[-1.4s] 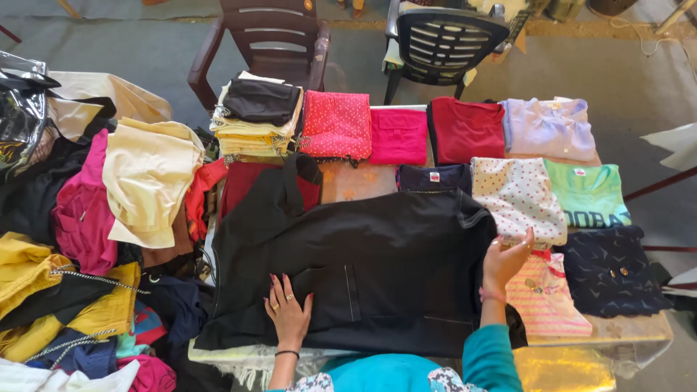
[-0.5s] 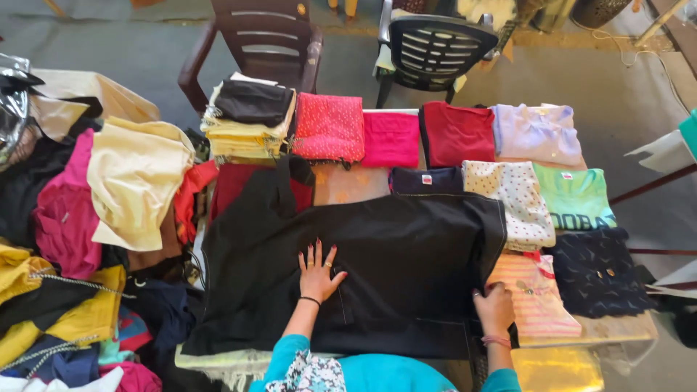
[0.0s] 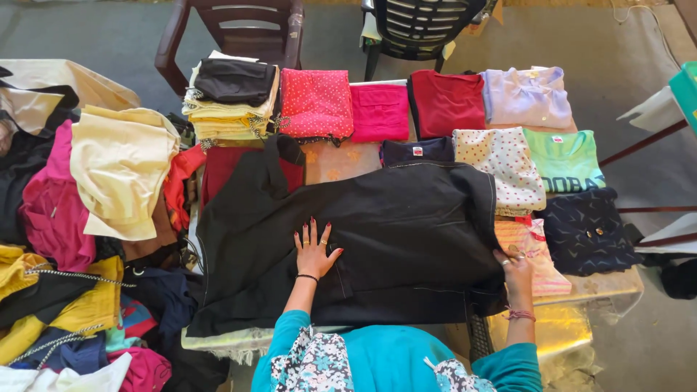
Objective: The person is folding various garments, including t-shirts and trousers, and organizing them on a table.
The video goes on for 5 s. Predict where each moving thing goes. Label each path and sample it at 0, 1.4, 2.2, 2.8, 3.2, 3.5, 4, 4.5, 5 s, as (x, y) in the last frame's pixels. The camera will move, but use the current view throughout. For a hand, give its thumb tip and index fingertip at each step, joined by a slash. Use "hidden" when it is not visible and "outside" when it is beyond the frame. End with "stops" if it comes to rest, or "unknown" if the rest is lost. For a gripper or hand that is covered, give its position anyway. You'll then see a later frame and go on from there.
black garment with white stitching: (346, 250) (345, 237) (326, 255) (338, 271) (337, 266) (342, 262) (333, 266) (344, 263) (333, 262)
left hand: (341, 249)/(329, 222) (275, 153)/(269, 149) (139, 175)/(160, 169) (214, 350)/(234, 333) (271, 258)/(269, 254) (215, 230)/(181, 238) (187, 237)/(187, 243) (371, 233)/(365, 220) (416, 234)/(416, 229)
right hand: (500, 252)/(501, 251) (426, 191)/(425, 165) (438, 175)/(432, 165) (457, 254)/(455, 246) (428, 230)/(435, 226) (416, 196)/(426, 177) (448, 195)/(440, 187) (471, 228)/(478, 228) (462, 257)/(464, 253)

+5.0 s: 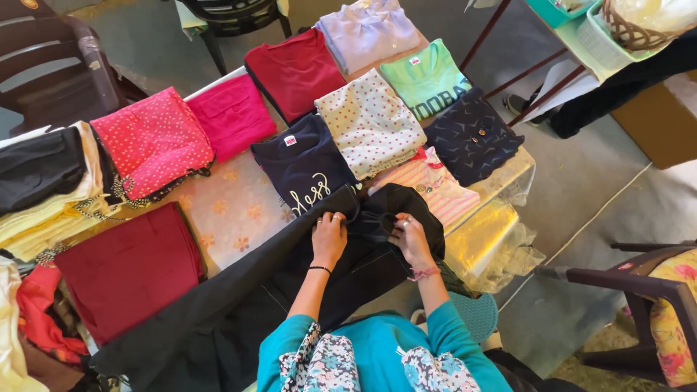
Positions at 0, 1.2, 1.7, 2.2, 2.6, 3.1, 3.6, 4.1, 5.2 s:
black garment with white stitching: (278, 294) (276, 292) (272, 283) (272, 293) (279, 293) (274, 300) (275, 295) (287, 274) (307, 268)
left hand: (345, 223)/(343, 218) (359, 187)/(362, 185) (374, 194)/(376, 182) (345, 171)/(346, 168) (396, 276)/(403, 253) (354, 265)/(336, 238) (301, 260)/(297, 245) (287, 185)/(273, 173) (343, 156)/(326, 156)
right hand: (398, 221)/(397, 216) (424, 231)/(453, 214) (454, 242)/(453, 240) (449, 237)/(447, 237) (454, 242)/(461, 238) (391, 233)/(400, 228) (405, 167)/(408, 160) (415, 159)/(418, 149) (430, 266)/(458, 246)

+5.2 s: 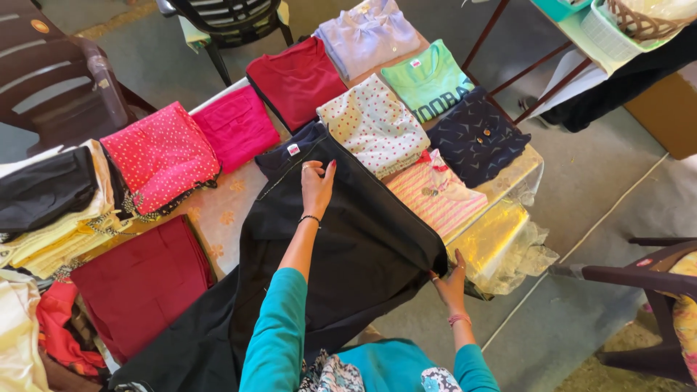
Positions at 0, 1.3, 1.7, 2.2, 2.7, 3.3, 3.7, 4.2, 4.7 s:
black garment with white stitching: (305, 278) (287, 288) (287, 284) (290, 284) (283, 294) (276, 308) (286, 298) (282, 298) (273, 297)
left hand: (335, 164)/(319, 164) (283, 178)/(282, 177) (294, 160)/(283, 170) (301, 158)/(289, 148) (268, 237)/(246, 229) (283, 218)/(277, 216) (301, 192)/(291, 197) (286, 208)/(284, 205) (263, 238)/(237, 228)
right hand: (430, 269)/(458, 249) (406, 306)/(403, 297) (417, 306)/(414, 295) (399, 306)/(407, 298) (319, 201)/(323, 186) (300, 235)/(304, 217) (365, 293)/(368, 271) (382, 306)/(375, 292) (346, 247)/(349, 235)

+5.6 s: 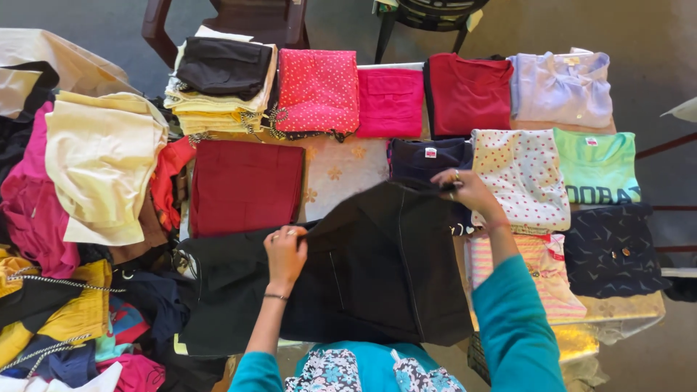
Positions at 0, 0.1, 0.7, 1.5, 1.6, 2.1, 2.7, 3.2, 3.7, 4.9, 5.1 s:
black garment with white stitching: (332, 278) (331, 280) (335, 283) (335, 275) (335, 267) (335, 238) (337, 238) (341, 241) (336, 241) (334, 237) (331, 237)
left hand: (305, 241)/(305, 235) (297, 252)/(298, 247) (304, 278)/(303, 270) (234, 246)/(231, 238) (229, 230)/(226, 222) (254, 201)/(242, 177) (317, 241)/(294, 222) (423, 236)/(409, 232) (413, 273)/(404, 261) (414, 325)/(413, 319) (408, 275)/(400, 263)
right hand: (443, 198)/(440, 189) (462, 226)/(454, 221) (464, 248)/(456, 245) (457, 209)/(462, 208) (460, 199)/(468, 198) (432, 205)/(434, 182) (445, 286)/(464, 272) (425, 320)/(445, 299) (442, 338)/(462, 305) (424, 335)/(425, 320) (454, 321)/(474, 318)

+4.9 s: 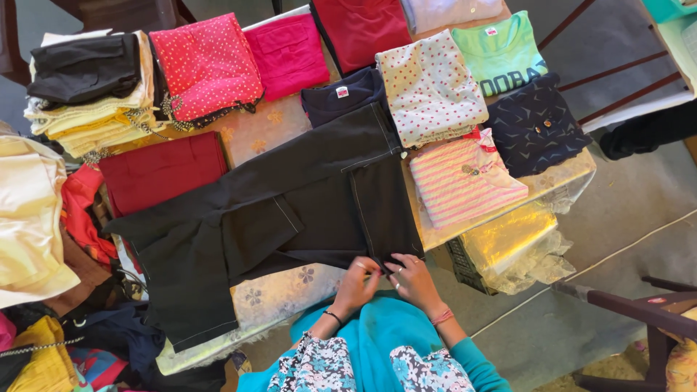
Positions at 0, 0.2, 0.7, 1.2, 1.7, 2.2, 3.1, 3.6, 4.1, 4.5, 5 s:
black garment with white stitching: (272, 218) (272, 219) (272, 220) (282, 219) (278, 227) (271, 218) (274, 225) (267, 234) (270, 228) (292, 246) (295, 244)
left hand: (378, 273)/(376, 267) (359, 229)/(349, 221) (360, 240)/(351, 228) (347, 266)/(350, 256) (333, 275)/(331, 269) (277, 245)/(273, 241) (184, 317)/(154, 333) (172, 326)/(168, 332) (139, 351)/(142, 348) (157, 355)/(155, 359) (191, 343)/(163, 361)
right hand: (390, 278)/(387, 264) (416, 255)/(433, 246) (412, 250)/(418, 250) (431, 250)/(432, 248) (429, 223)/(426, 218) (393, 167)/(391, 161) (396, 200)/(414, 195) (400, 206)/(406, 199) (409, 205)/(418, 194) (428, 237)/(436, 227) (386, 254)/(404, 234)

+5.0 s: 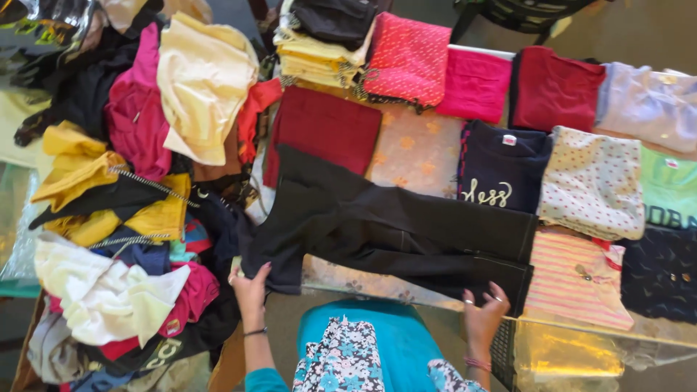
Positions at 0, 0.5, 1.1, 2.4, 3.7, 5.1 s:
left hand: (267, 264)/(237, 263) (374, 242)/(360, 203) (280, 212)/(261, 205) (319, 243)/(304, 236) (328, 263)/(322, 257) (326, 223)/(302, 218)
right hand: (468, 291)/(496, 284) (394, 243)/(389, 231) (408, 216)/(411, 209) (469, 263)/(467, 249) (360, 265)/(362, 245) (366, 249)/(367, 218)

